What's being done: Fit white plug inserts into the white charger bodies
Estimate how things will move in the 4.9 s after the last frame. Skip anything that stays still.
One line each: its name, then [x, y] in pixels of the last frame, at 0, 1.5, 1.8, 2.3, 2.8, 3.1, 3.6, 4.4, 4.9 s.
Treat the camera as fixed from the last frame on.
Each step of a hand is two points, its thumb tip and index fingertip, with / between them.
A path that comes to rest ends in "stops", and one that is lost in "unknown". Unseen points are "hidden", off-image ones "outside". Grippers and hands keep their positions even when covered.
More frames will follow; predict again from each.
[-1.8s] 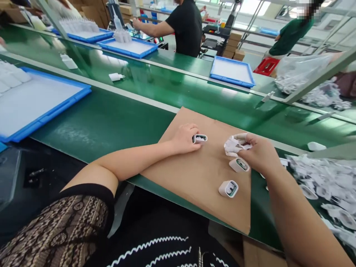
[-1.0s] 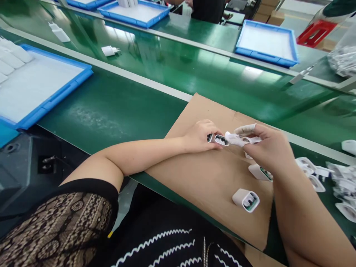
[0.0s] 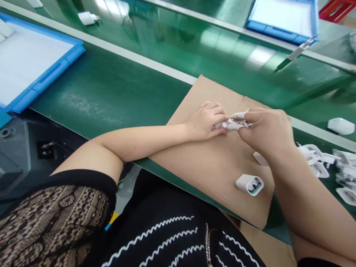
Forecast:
white charger body: [224, 126] [181, 30] stops
white charger body: [214, 128] [225, 124] [226, 126] [225, 126] [227, 126] [222, 124] [215, 67] [198, 59] [198, 59]
white charger body: [340, 126] [340, 126] [340, 126] [340, 126] [340, 126] [340, 126] [340, 126] outside [283, 154]
handful of white plug inserts: [236, 124] [249, 126] [242, 126] [239, 126] [239, 126] [237, 125] [299, 128] [290, 123] [270, 130]
left hand: [228, 133]/[226, 126] [227, 139]/[228, 123] [229, 135]/[227, 129] [229, 135]/[226, 130] [229, 133]/[228, 118] [227, 132]/[222, 121] [235, 69]/[226, 68] [261, 102]/[267, 86] [235, 147]/[244, 124]
right hand: [239, 126]/[235, 127] [251, 132]/[245, 119] [245, 131]/[236, 129] [246, 128]/[246, 134] [243, 131]/[241, 135] [239, 132]/[230, 126] [290, 120]/[297, 112] [287, 128]/[285, 114] [262, 132]/[266, 119]

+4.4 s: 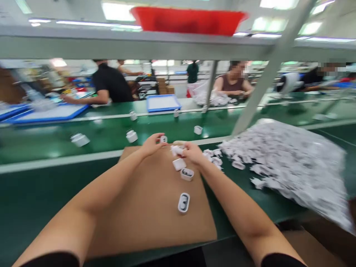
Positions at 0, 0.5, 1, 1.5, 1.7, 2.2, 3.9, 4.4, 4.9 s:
white charger body: [163, 139] [149, 177] [142, 178] [132, 181] [130, 183] [117, 187] [74, 160] stops
handful of white plug inserts: [177, 151] [172, 160] [168, 168] [168, 164] [168, 166] [162, 172] hidden hidden hidden
left hand: [167, 145]/[166, 136] [166, 183]/[164, 163] [166, 177]/[167, 168] [163, 189]/[167, 165] [168, 184]/[161, 173] [166, 181]/[161, 179] [160, 142]/[158, 137] [153, 142]/[157, 136] [155, 182]/[160, 173]
right hand: [178, 154]/[173, 148] [167, 164]/[169, 154] [163, 170]/[162, 165] [163, 165]/[165, 156] [166, 168]/[161, 158] [165, 171]/[156, 173] unknown

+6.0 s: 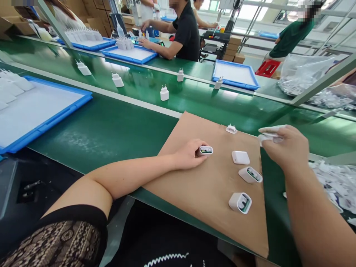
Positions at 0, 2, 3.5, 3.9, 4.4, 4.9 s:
white charger body: [205, 151] [201, 150] [205, 154] [209, 156] [213, 174] [218, 167]
handful of white plug inserts: [270, 136] [219, 147] [215, 149] [231, 161] [229, 182] [228, 175]
left hand: [206, 158]/[208, 150] [207, 156]/[206, 150] [207, 155]/[206, 151] [210, 155]/[212, 150] [214, 199]/[217, 161] [219, 182]/[223, 160]
right hand: [261, 140]/[256, 131] [224, 151]/[225, 155] [217, 154]/[217, 158] [224, 163]/[219, 151] [227, 180]/[229, 186] [229, 174]/[229, 180]

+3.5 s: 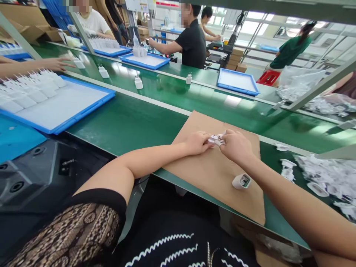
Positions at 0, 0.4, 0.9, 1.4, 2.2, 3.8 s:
white charger body: [213, 141] [219, 136] [230, 143] [232, 136] [227, 142] [218, 106]
handful of white plug inserts: [220, 139] [235, 146] [233, 158] [232, 156] [231, 158] [266, 143]
left hand: [213, 144]/[212, 142] [218, 139]/[219, 139] [221, 170]/[223, 144] [225, 157]/[228, 144] [224, 168]/[227, 148] [225, 112]/[221, 102]
right hand: [222, 143]/[222, 147] [228, 147]/[224, 139] [232, 157]/[233, 161] [233, 156]/[233, 159] [232, 160]/[224, 150] [262, 144]/[260, 132]

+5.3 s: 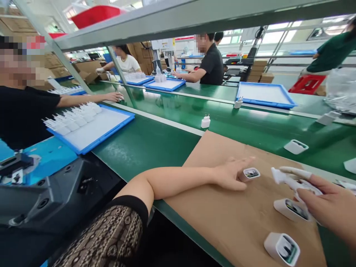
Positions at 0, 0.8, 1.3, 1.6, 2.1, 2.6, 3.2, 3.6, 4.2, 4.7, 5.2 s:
white charger body: [250, 175] [247, 172] [246, 170] [249, 169] [242, 169] [240, 169] [247, 180] [260, 183] [258, 131] [187, 119] [187, 119]
white charger body: [296, 147] [296, 147] [296, 147] [296, 147] [296, 147] [296, 147] [296, 147] [296, 147] [296, 147] [215, 122] [248, 171]
handful of white plug inserts: hidden [265, 173] [270, 169] [271, 168] [262, 172] [260, 172] [259, 173] [279, 173] [306, 173] [295, 173] [276, 170]
left hand: [249, 189]/[259, 161] [256, 185]/[252, 175] [259, 168]/[264, 164] [264, 174]/[259, 154] [254, 182]/[250, 173] [254, 182]/[252, 172] [254, 180]/[247, 167] [251, 174]/[245, 172] [231, 130]/[229, 129] [211, 123]/[207, 117] [251, 184]/[245, 166]

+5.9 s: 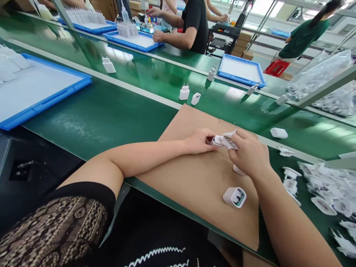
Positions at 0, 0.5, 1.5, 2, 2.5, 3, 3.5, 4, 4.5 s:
white charger body: [216, 141] [217, 143] [209, 97] [199, 94] stops
white charger body: [196, 99] [196, 99] [196, 99] [169, 86] [195, 107] [219, 144] [212, 144] [211, 145] [210, 147]
handful of white plug inserts: [228, 141] [224, 140] [247, 141] [245, 135] [243, 136] [236, 138] [231, 139] [223, 144] [219, 145]
left hand: [220, 150]/[216, 144] [221, 148]/[219, 136] [209, 102]/[202, 102] [166, 91]/[166, 87] [191, 112]/[190, 106] [216, 153]/[221, 139] [215, 162]/[219, 136] [218, 158]/[213, 148] [216, 153]/[215, 143]
right hand: [232, 145]/[227, 144] [230, 144]/[226, 146] [247, 133]/[244, 126] [238, 137]/[238, 130] [237, 132]/[238, 130] [232, 138]/[231, 136] [228, 141]/[226, 133] [226, 149]/[223, 150] [223, 150]/[223, 153]

